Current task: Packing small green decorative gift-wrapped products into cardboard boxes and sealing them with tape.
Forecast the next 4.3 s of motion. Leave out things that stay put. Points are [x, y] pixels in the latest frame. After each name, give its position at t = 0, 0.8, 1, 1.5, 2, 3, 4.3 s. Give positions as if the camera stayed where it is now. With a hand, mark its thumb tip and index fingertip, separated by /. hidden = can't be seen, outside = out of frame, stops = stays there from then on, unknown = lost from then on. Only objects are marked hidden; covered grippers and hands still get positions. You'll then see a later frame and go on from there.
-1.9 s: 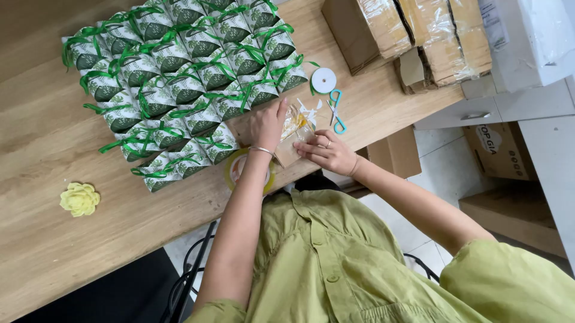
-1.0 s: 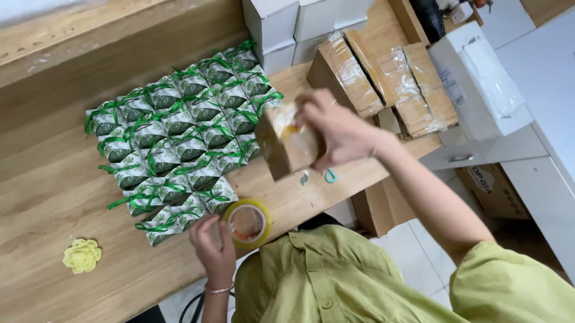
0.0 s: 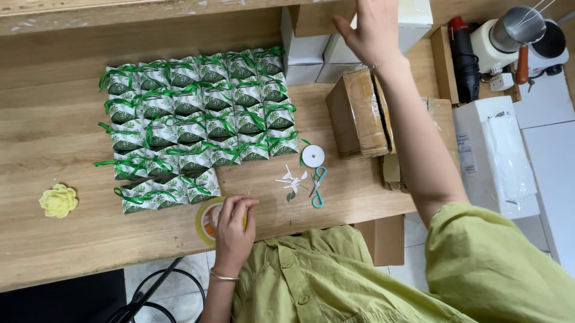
rectangular cardboard box with taped flaps: [361, 112] [354, 112] [366, 124] [280, 202] [268, 205] [259, 192] [262, 194]
yellow packing tape roll: [220, 222] [218, 220] [223, 215] [206, 229] [189, 239] stops
left hand: [252, 209]/[254, 203] [249, 212]/[250, 203] [240, 218]/[235, 206] [211, 248]/[214, 233] [261, 209]/[259, 203] [253, 203]/[243, 157] [199, 180]/[194, 177]

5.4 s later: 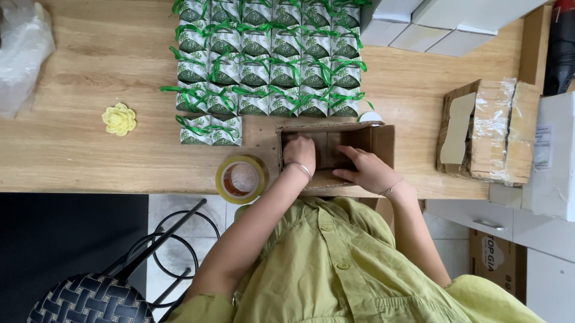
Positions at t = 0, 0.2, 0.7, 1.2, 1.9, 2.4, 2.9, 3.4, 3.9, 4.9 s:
green and white gift box with ribbon: [226, 131] [226, 131] [225, 130] [295, 151] [341, 156] [342, 150] stops
green and white gift box with ribbon: [195, 130] [195, 130] [195, 130] [195, 130] [195, 130] [194, 130] [193, 130] [325, 150] stops
left hand: [305, 147]/[303, 147] [315, 153]/[307, 155] [224, 136]/[223, 117] [277, 135]/[265, 137] [346, 153]/[342, 140] [221, 121]/[223, 115] [191, 130]/[187, 123] [320, 143]/[317, 139] [328, 152]/[334, 139] [319, 172]/[310, 139]
right hand: [335, 172]/[339, 145] [334, 170]/[338, 146] [336, 164]/[336, 142] [355, 171]/[355, 145] [361, 181]/[359, 174] [358, 174]/[355, 165] [353, 172]/[349, 163] [354, 170]/[353, 165] [351, 176]/[353, 166] [359, 182]/[364, 158]

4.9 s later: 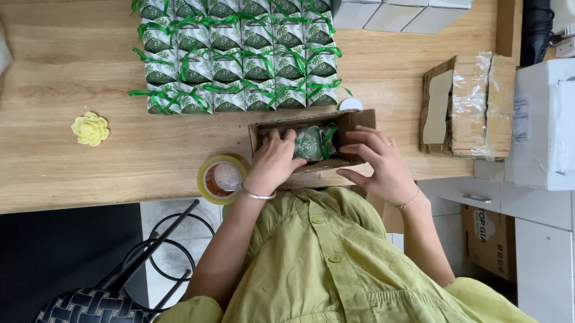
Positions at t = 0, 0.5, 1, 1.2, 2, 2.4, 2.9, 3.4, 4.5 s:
rectangular cardboard box with taped flaps: [313, 146] [310, 145] [308, 144] [308, 147] [307, 136] [306, 138] stops
yellow packing tape roll: [223, 178] [223, 178] [223, 178] [223, 178] [228, 174] [231, 173] [234, 143] [310, 126] [346, 140]
left hand: [302, 167]/[290, 134] [269, 158]/[249, 132] [292, 164]/[278, 132] [295, 180]/[280, 134] [243, 151]/[230, 135] [219, 174]/[206, 157] [225, 151]/[206, 122] [293, 108]/[279, 97] [336, 119]/[322, 109]
right hand: [341, 174]/[344, 149] [351, 174]/[356, 135] [335, 170]/[346, 135] [335, 172]/[330, 153] [325, 137]/[322, 122] [313, 147]/[306, 137] [285, 172]/[283, 119] [336, 173]/[356, 109] [403, 126]/[400, 133]

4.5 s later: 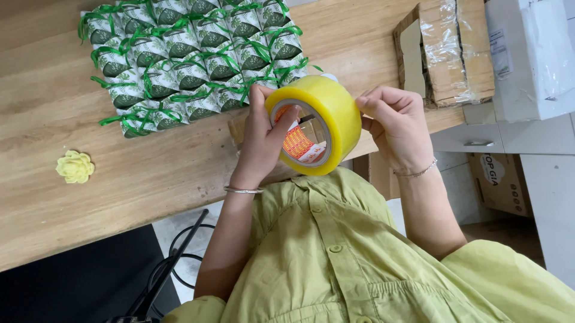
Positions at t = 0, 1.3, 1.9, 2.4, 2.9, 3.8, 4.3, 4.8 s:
yellow packing tape roll: [313, 125] [321, 115] [330, 116] [313, 115] [307, 113] [310, 118] [302, 114] [294, 110]
left hand: [296, 107]/[280, 100] [306, 113]/[300, 101] [309, 123]/[309, 110] [293, 115]/[286, 109] [286, 115]/[277, 108] [289, 118]/[280, 111] [282, 113]/[272, 108] [278, 111]/[267, 105]
right hand: [364, 99]/[362, 107] [353, 141]/[365, 85] [360, 134]/[374, 93] [358, 127]/[363, 104] [354, 125]/[358, 95] [360, 115]/[360, 102] [361, 105]/[358, 99] [347, 89]/[347, 87]

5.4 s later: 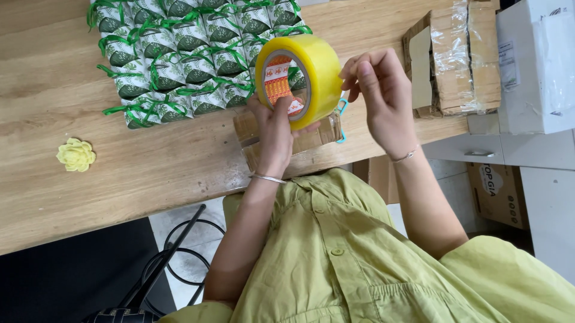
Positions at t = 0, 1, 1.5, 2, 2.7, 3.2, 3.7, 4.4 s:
yellow packing tape roll: [298, 82] [301, 58] [334, 115] [307, 151] [318, 187] [308, 187] [300, 187] [302, 188]
left hand: [286, 96]/[269, 91] [290, 76]/[303, 75] [359, 156]/[330, 136] [315, 144]/[301, 126] [324, 186]/[324, 176] [307, 175]/[311, 172] stops
right hand: [359, 68]/[356, 70] [346, 116]/[360, 136] [378, 41]/[378, 40] [389, 32]/[400, 26] [276, 77]/[284, 71] [285, 94]/[279, 96] [297, 110]/[280, 87] [300, 131]/[288, 109]

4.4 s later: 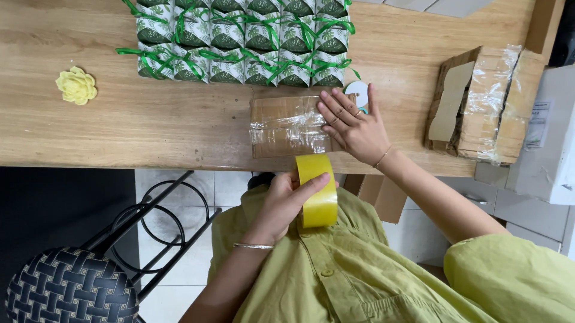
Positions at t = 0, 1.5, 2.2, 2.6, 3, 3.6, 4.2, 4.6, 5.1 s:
rectangular cardboard box with taped flaps: [302, 127] [302, 121] [317, 122] stops
yellow packing tape roll: [315, 190] [307, 172] [314, 174] [319, 173] [321, 168] [318, 168] [312, 176] [320, 201] [320, 201]
teal-handled scissors: [363, 127] [363, 127] [363, 127] [372, 126] [372, 136] [371, 139] [366, 173] [361, 197] [356, 198]
left hand: [324, 178]/[329, 175] [315, 172]/[319, 170] [319, 178]/[320, 169] [323, 174]/[323, 168] [329, 168]/[328, 163] [328, 166]/[328, 160] [314, 171]/[297, 158] [347, 191]/[345, 176] [285, 176]/[285, 172]
right hand: [325, 128]/[320, 102] [303, 156]/[279, 94] [371, 100]/[391, 72] [368, 146]/[375, 120] [373, 140]/[374, 138] [372, 140]/[379, 136] [366, 183]/[375, 180] [364, 211]/[379, 195] [359, 220]/[374, 200]

